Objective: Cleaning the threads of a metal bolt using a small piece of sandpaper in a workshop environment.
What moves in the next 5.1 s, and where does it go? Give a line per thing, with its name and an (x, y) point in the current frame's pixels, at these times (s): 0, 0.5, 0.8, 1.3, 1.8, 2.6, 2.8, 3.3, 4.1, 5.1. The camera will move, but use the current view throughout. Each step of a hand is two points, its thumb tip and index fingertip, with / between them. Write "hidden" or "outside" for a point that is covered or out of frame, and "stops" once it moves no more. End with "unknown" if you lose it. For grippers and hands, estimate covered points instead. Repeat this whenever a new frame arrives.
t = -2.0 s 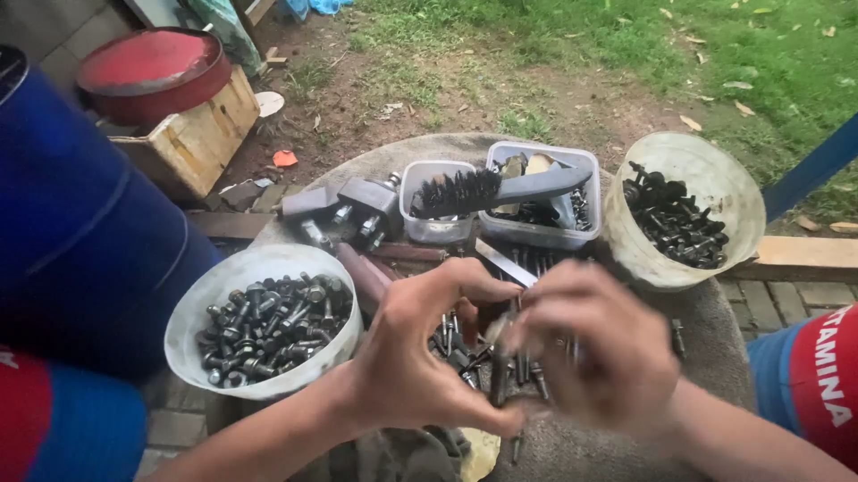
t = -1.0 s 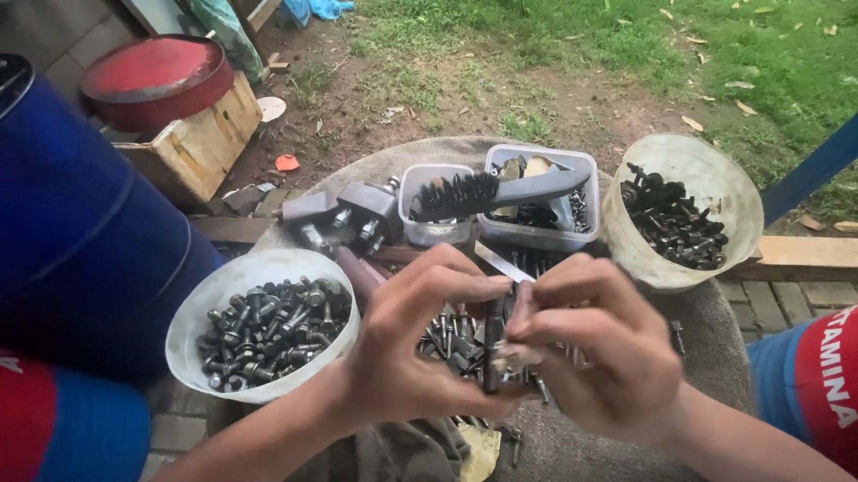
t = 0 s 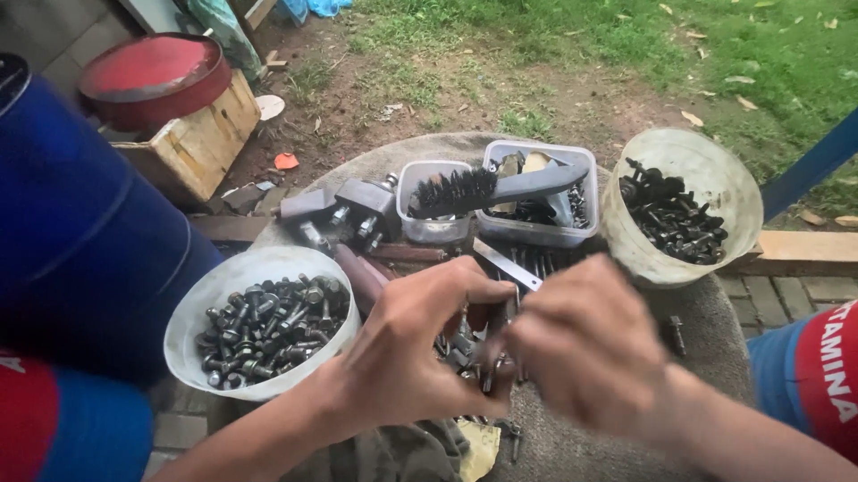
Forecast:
dark threaded metal stud bolt: (493, 348) (493, 353) (495, 353) (496, 374) (501, 380) (501, 383) (500, 379) (500, 378) (520, 364) (518, 377)
small rolled piece of brown sandpaper: (501, 345) (492, 375) (587, 283) (505, 360) (511, 355) (506, 375) (504, 372) (503, 374) (551, 353) (524, 361)
left hand: (508, 383)/(504, 290) (509, 394)/(505, 301) (511, 389)/(509, 302) (526, 441)/(512, 314) (523, 453)/(510, 320) (529, 461)/(517, 320) (526, 451)/(514, 315) (525, 452)/(519, 322) (525, 461)/(538, 299) (523, 453)/(523, 303)
right hand: (503, 348)/(502, 336) (511, 365)/(513, 353) (596, 281)/(588, 275) (524, 365)/(525, 341) (541, 350)/(527, 361) (516, 367)/(531, 356) (518, 366)/(529, 367) (510, 373)/(526, 367) (513, 398)/(520, 401) (537, 375)/(542, 348)

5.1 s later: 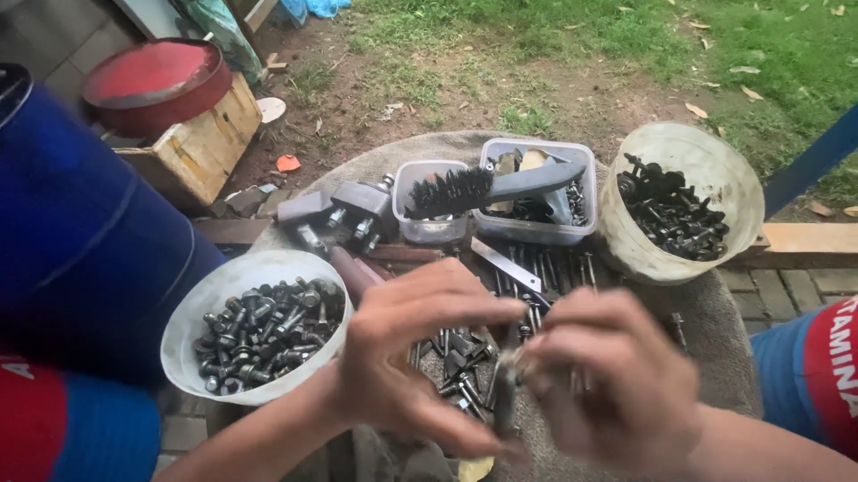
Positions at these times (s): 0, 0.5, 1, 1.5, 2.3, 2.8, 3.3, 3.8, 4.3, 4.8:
dark threaded metal stud bolt: (507, 379) (503, 389) (489, 364) (487, 352) (501, 330) (465, 291) (495, 342) (512, 352) (506, 355) (505, 357)
small rolled piece of brown sandpaper: (515, 361) (514, 350) (527, 328) (511, 314) (574, 273) (515, 308) (525, 316) (525, 319) (511, 336) (520, 325)
left hand: (513, 455)/(510, 304) (515, 470)/(516, 316) (504, 445)/(500, 291) (497, 439)/(491, 283) (510, 400)/(513, 266) (476, 369)/(479, 235) (494, 429)/(503, 275) (507, 435)/(515, 275) (508, 434)/(518, 285) (511, 432)/(521, 287)
right hand: (529, 376)/(533, 348) (532, 354)/(539, 332) (542, 341)/(553, 308) (533, 319)/(508, 321) (585, 263)/(580, 205) (526, 327)/(516, 268) (541, 319)/(529, 310) (537, 323)/(536, 314) (524, 345)/(528, 335) (544, 328)/(526, 341)

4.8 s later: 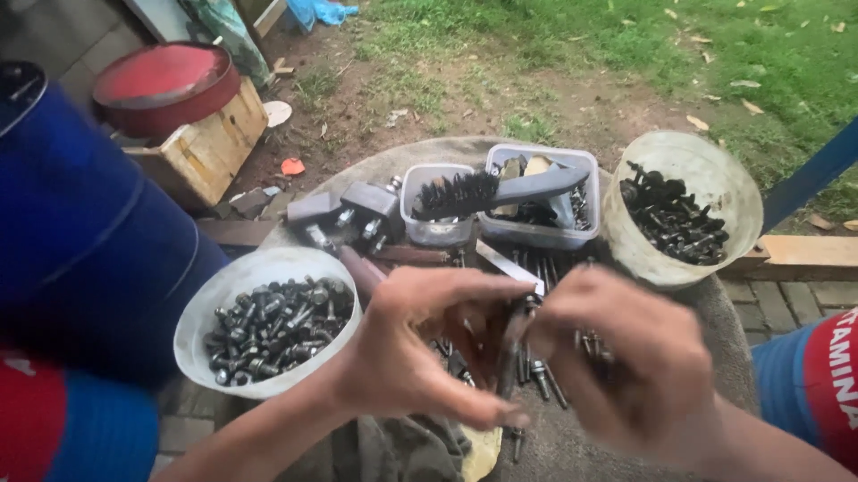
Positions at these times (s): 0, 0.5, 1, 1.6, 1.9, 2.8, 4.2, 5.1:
dark threaded metal stud bolt: (511, 352) (514, 346) (514, 315) (501, 306) (502, 312) (507, 320) (510, 312) (508, 321)
small rolled piece of brown sandpaper: (526, 323) (534, 302) (540, 309) (519, 314) (512, 317) (510, 339) (564, 287) (523, 322)
left hand: (516, 424)/(527, 286) (517, 414)/(532, 282) (513, 373)/(534, 265) (505, 348)/(516, 264) (500, 351)/(520, 275) (510, 362)/(528, 289) (505, 346)/(516, 278) (516, 359)/(529, 282)
right hand: (549, 326)/(531, 338) (543, 304)/(546, 297) (546, 318)/(548, 301) (523, 320)/(522, 307) (524, 319)/(521, 305) (514, 346)/(524, 327) (583, 290)/(583, 287) (531, 332)/(532, 314)

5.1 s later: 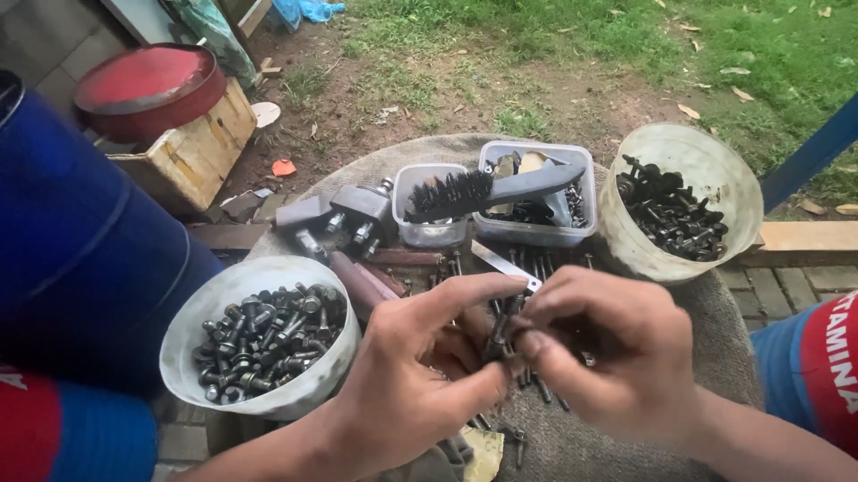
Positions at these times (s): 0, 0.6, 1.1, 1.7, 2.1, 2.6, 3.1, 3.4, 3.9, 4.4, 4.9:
dark threaded metal stud bolt: (504, 328) (502, 341) (501, 333) (511, 323) (513, 324) (520, 338) (519, 331) (519, 328) (520, 329) (518, 325) (514, 322)
small rolled piece of brown sandpaper: (520, 328) (523, 332) (523, 328) (540, 312) (538, 313) (538, 330) (523, 343) (542, 312) (532, 329) (528, 338) (542, 302)
left hand: (514, 367)/(524, 287) (518, 365)/(515, 310) (524, 363)/(526, 300) (517, 366)/(518, 286) (508, 361)/(518, 277) (516, 383)/(537, 279) (505, 370)/(523, 278) (504, 369)/(522, 280) (508, 366)/(530, 290) (505, 365)/(528, 285) (503, 356)/(529, 278)
right hand: (528, 339)/(529, 320) (528, 341)/(535, 335) (541, 335)/(525, 331) (538, 324)/(546, 321) (545, 326)/(550, 315) (540, 342)/(552, 332) (524, 353)/(541, 357) (543, 322)/(558, 335) (534, 338)/(555, 347) (530, 343)/(545, 353) (541, 308)/(555, 323)

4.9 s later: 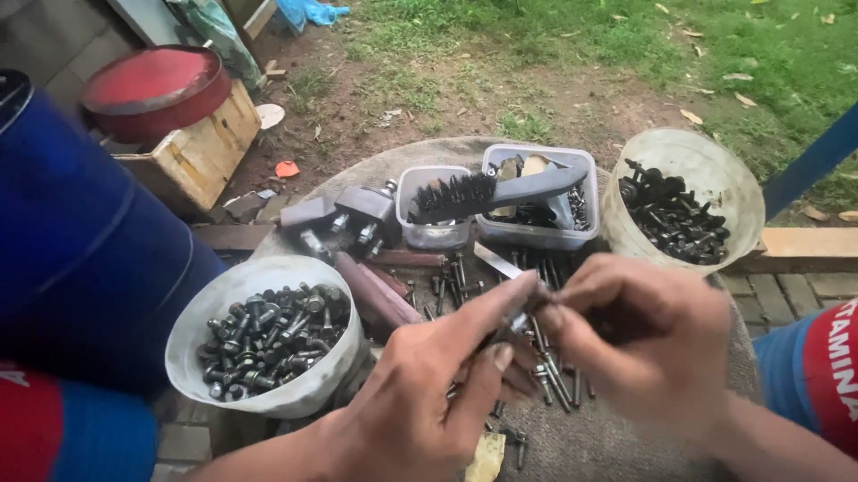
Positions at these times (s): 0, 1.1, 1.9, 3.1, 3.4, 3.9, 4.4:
dark threaded metal stud bolt: (516, 319) (516, 310) (504, 302) (510, 302) (506, 303) (510, 306) (515, 301)
small rolled piece of brown sandpaper: (544, 300) (523, 327) (528, 293) (530, 297) (524, 304) (504, 321) (516, 315)
left hand: (505, 352)/(531, 276) (497, 336)/(530, 257) (496, 335)/(517, 252) (490, 326)/(532, 275) (499, 338)/(528, 273) (494, 337)/(512, 263) (512, 316)/(531, 291)
right hand: (543, 306)/(557, 321) (524, 336)/(530, 334) (530, 300)/(537, 307) (528, 302)/(543, 317) (527, 308)/(537, 319) (504, 330)/(522, 335) (519, 316)/(531, 341)

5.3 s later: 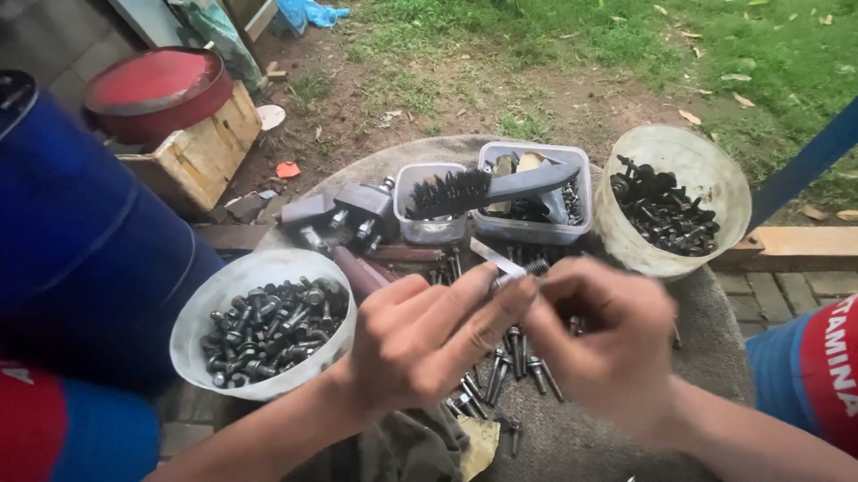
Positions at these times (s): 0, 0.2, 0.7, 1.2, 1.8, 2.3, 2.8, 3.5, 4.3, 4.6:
dark threaded metal stud bolt: (516, 276) (517, 270) (511, 270) (501, 261) (502, 266) (510, 274) (507, 275) (510, 274) (512, 287) (502, 277)
small rolled piece of brown sandpaper: (527, 291) (516, 287) (527, 256) (501, 279) (523, 260) (500, 292) (509, 285) (530, 264) (519, 294) (523, 265)
left hand: (494, 314)/(527, 283) (486, 287)/(501, 261) (474, 281)/(511, 240) (476, 278)/(512, 252) (481, 296)/(516, 256) (484, 312)/(522, 270) (490, 312)/(512, 261) (480, 295)/(536, 273) (501, 330)/(524, 277) (491, 315)/(506, 259)
right hand: (521, 294)/(524, 314) (508, 298)/(517, 315) (525, 264)/(521, 252) (500, 285)/(505, 283) (524, 263)/(533, 269) (503, 306)/(499, 303) (517, 287)/(512, 293) (534, 280)/(527, 284) (516, 300)/(518, 310) (520, 273)/(530, 283)

